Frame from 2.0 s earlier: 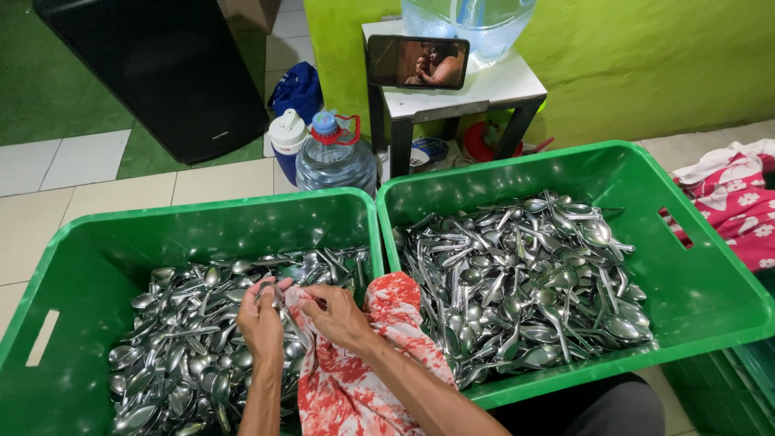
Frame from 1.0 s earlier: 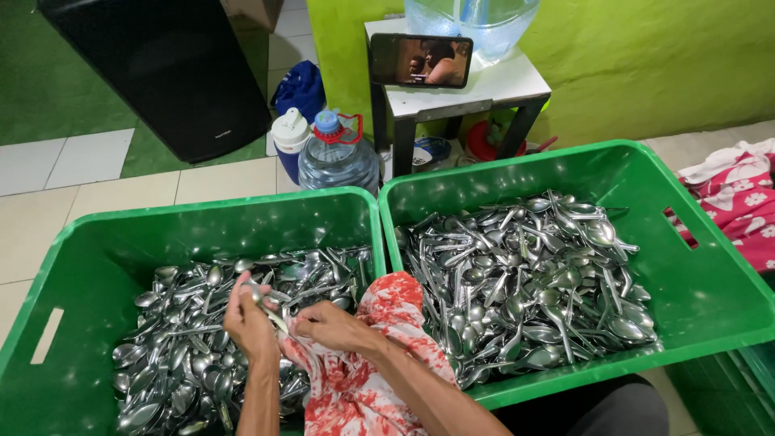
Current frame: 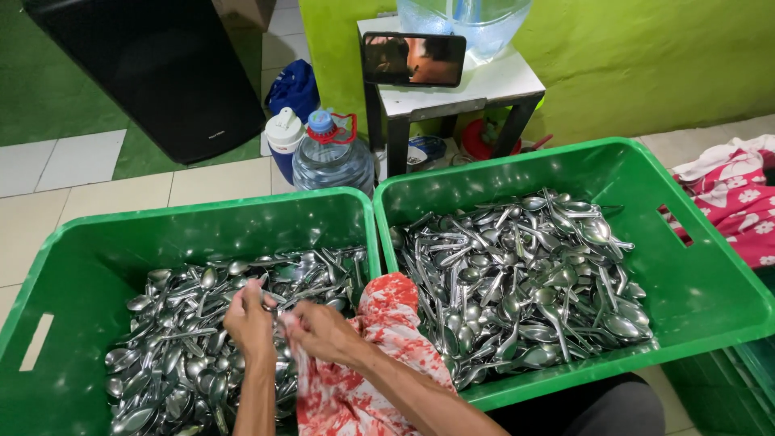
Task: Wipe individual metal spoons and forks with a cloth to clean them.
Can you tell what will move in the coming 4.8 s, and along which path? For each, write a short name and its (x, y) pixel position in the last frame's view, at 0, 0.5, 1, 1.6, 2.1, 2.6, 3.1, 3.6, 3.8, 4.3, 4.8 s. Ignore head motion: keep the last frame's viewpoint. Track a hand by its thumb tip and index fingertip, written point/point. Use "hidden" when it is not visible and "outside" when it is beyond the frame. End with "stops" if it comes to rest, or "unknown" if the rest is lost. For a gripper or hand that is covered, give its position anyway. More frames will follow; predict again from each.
red and white patterned cloth: (363, 373) (366, 374) (374, 377) (351, 365) (336, 362) (340, 365) (347, 368) stops
left hand: (251, 285)/(263, 283) (253, 299)/(255, 290) (276, 257)/(285, 249) (303, 307)/(305, 327) (274, 299)/(287, 296) (281, 302)/(274, 290) (281, 305)/(285, 311) (280, 305)/(285, 305) stops
right hand: (290, 326)/(292, 333) (312, 315)/(308, 335) (318, 362)/(313, 358) (314, 290)/(309, 286) (300, 288)/(319, 314) (297, 299)/(293, 300) (295, 304)/(300, 317) (295, 311)/(307, 303) (289, 314)/(291, 316) (299, 306)/(315, 302) (305, 284)/(290, 305)

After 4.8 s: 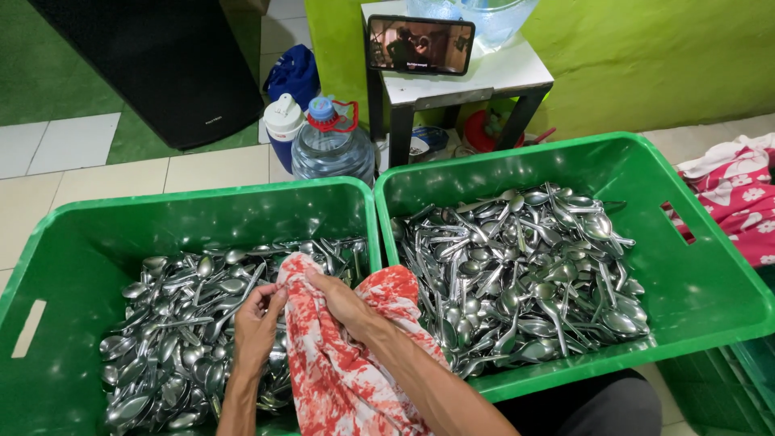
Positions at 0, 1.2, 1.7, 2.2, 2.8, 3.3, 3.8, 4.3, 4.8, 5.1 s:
red and white patterned cloth: (349, 355) (375, 355) (382, 327) (382, 329) (386, 326) (375, 348) (365, 353) stops
metal spoon: hidden hidden hidden hidden hidden (224, 281) (255, 271) (274, 288) (280, 280) (286, 283)
left hand: (282, 294)/(284, 291) (245, 283)/(245, 280) (247, 269)/(244, 262) (248, 281)/(248, 277) (247, 260)/(240, 260) (218, 281)/(221, 275) (245, 299)/(257, 297) (266, 300)/(277, 320) (268, 299)/(279, 319) (272, 306)/(284, 319)
right hand: (306, 273)/(290, 293) (305, 349)/(324, 354) (300, 343)/(327, 349) (306, 346)/(328, 352) (302, 342)/(328, 349) (303, 338)/(326, 349) (314, 261)/(295, 267) (303, 269)/(278, 247) (295, 263)/(292, 237) (303, 265)/(299, 240)

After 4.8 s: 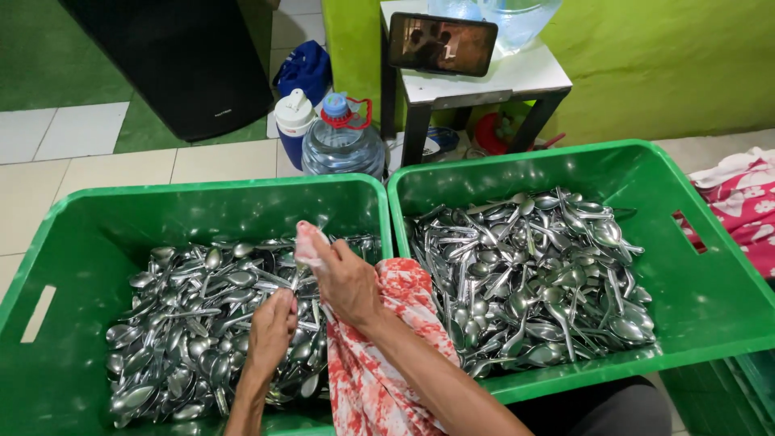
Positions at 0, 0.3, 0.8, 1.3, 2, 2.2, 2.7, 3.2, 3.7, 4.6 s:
metal spoon: (298, 275) (304, 279) (303, 286) (305, 284) (311, 283) (296, 272) (305, 282) (305, 283) (309, 278) (294, 252)
left hand: (285, 293)/(295, 314) (288, 301)/(299, 315) (290, 307)/(290, 313) (291, 306)/(291, 311) (291, 302)/(298, 322) (283, 297)/(291, 304) (294, 299)/(300, 304) (296, 301)/(301, 305) (302, 297)/(305, 304) (290, 281)/(302, 285)
right hand: (314, 259)/(313, 233) (322, 261)/(319, 236) (316, 265)/(319, 244) (328, 253)/(323, 242) (337, 245)/(326, 249) (322, 256)/(318, 241) (319, 254)/(322, 250) (307, 266)/(316, 265) (329, 246)/(335, 254) (353, 252)/(354, 265)

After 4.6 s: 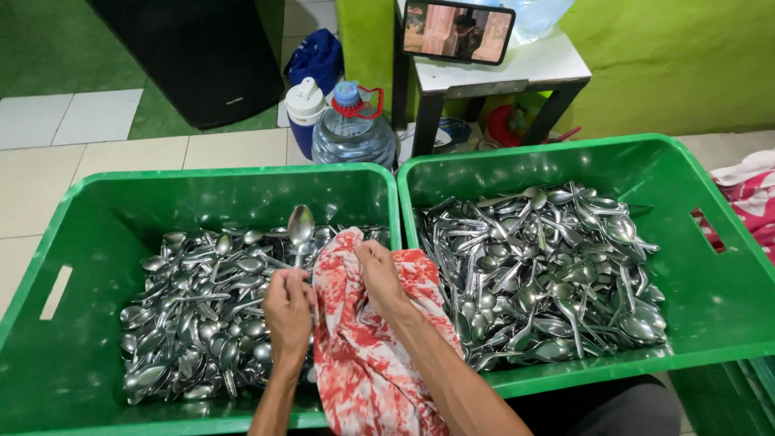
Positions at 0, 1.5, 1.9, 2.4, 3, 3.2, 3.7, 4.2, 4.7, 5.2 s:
red and white patterned cloth: (373, 339) (378, 346) (378, 346) (380, 345) (382, 349) (384, 350) (389, 352) (388, 352) (378, 348) (380, 347)
metal spoon: (299, 245) (356, 238) (340, 234) (347, 234) (298, 278) (309, 275) (298, 290) (302, 284) (306, 277) (292, 242)
left hand: (295, 274)/(307, 279) (335, 286)/(334, 312) (328, 289)/(337, 290) (336, 291)/(339, 305) (273, 242)/(304, 247) (292, 244)/(325, 262) (270, 263)/(286, 270) (272, 256)/(290, 268) (287, 246)/(308, 261) (260, 242)/(299, 245)
right hand: (359, 246)/(359, 259) (356, 242)/(343, 245) (337, 251)/(318, 266) (344, 245)/(341, 267) (309, 298)/(319, 314) (298, 280)/(307, 305) (307, 316)/(326, 318) (304, 301)/(311, 301) (310, 275)/(309, 308) (313, 284)/(311, 313)

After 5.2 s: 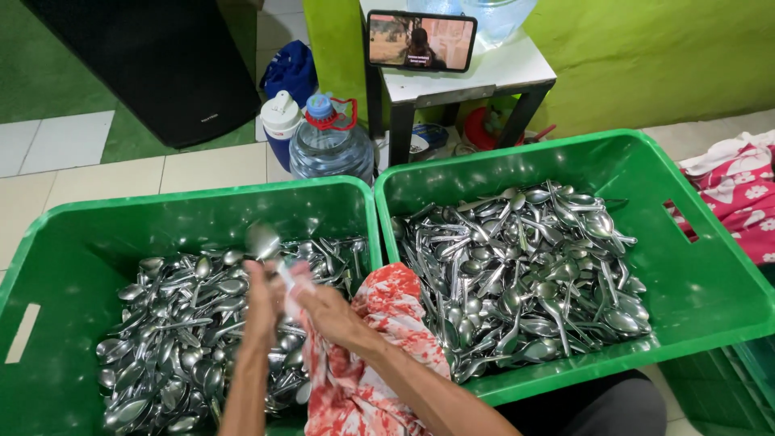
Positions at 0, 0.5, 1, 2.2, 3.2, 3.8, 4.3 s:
red and white patterned cloth: (367, 357) (387, 354) (374, 357) (372, 361) (370, 355) (373, 352) (374, 350)
metal spoon: (274, 256) (320, 218) (278, 246) (306, 291) (303, 282) (305, 284) (313, 284)
left hand: (239, 257)/(282, 258) (337, 311)/(313, 284) (292, 264)/(313, 261) (295, 303)/(302, 327) (294, 308)/(296, 310) (290, 306)/(293, 308) (296, 311)/(304, 324)
right hand: (296, 297)/(296, 326) (325, 261)/(324, 270) (303, 284)/(304, 305) (316, 264)/(311, 267) (316, 258)/(311, 245) (321, 255)/(322, 243) (342, 242)/(333, 243)

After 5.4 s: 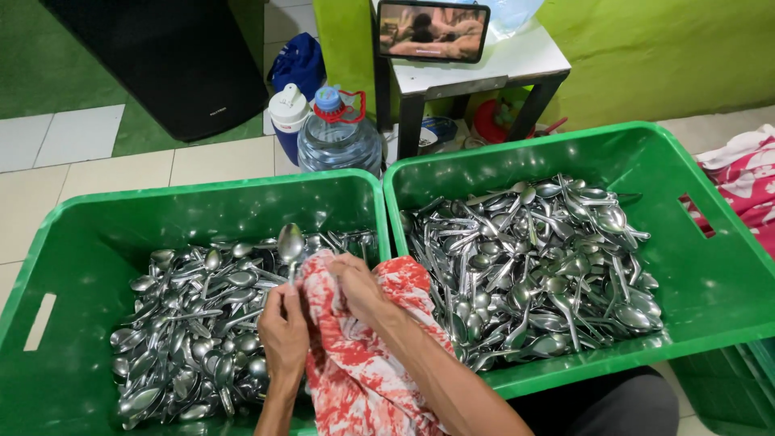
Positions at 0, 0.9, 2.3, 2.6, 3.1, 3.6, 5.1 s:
red and white patterned cloth: (369, 348) (371, 355) (378, 334) (386, 341) (392, 321) (404, 337) (396, 329)
metal spoon: (291, 258) (292, 284) (615, 264) stops
left hand: (291, 292)/(301, 293) (288, 259)/(311, 269) (320, 342)/(341, 333) (343, 321)/(367, 315) (391, 340)/(369, 295) (416, 367)/(384, 345) (256, 290)/(254, 298)
right hand: (328, 264)/(325, 270) (290, 298)/(296, 311) (388, 281)/(387, 274) (383, 253)/(370, 232) (400, 250)/(386, 241) (369, 218)/(353, 242) (353, 237)/(342, 245)

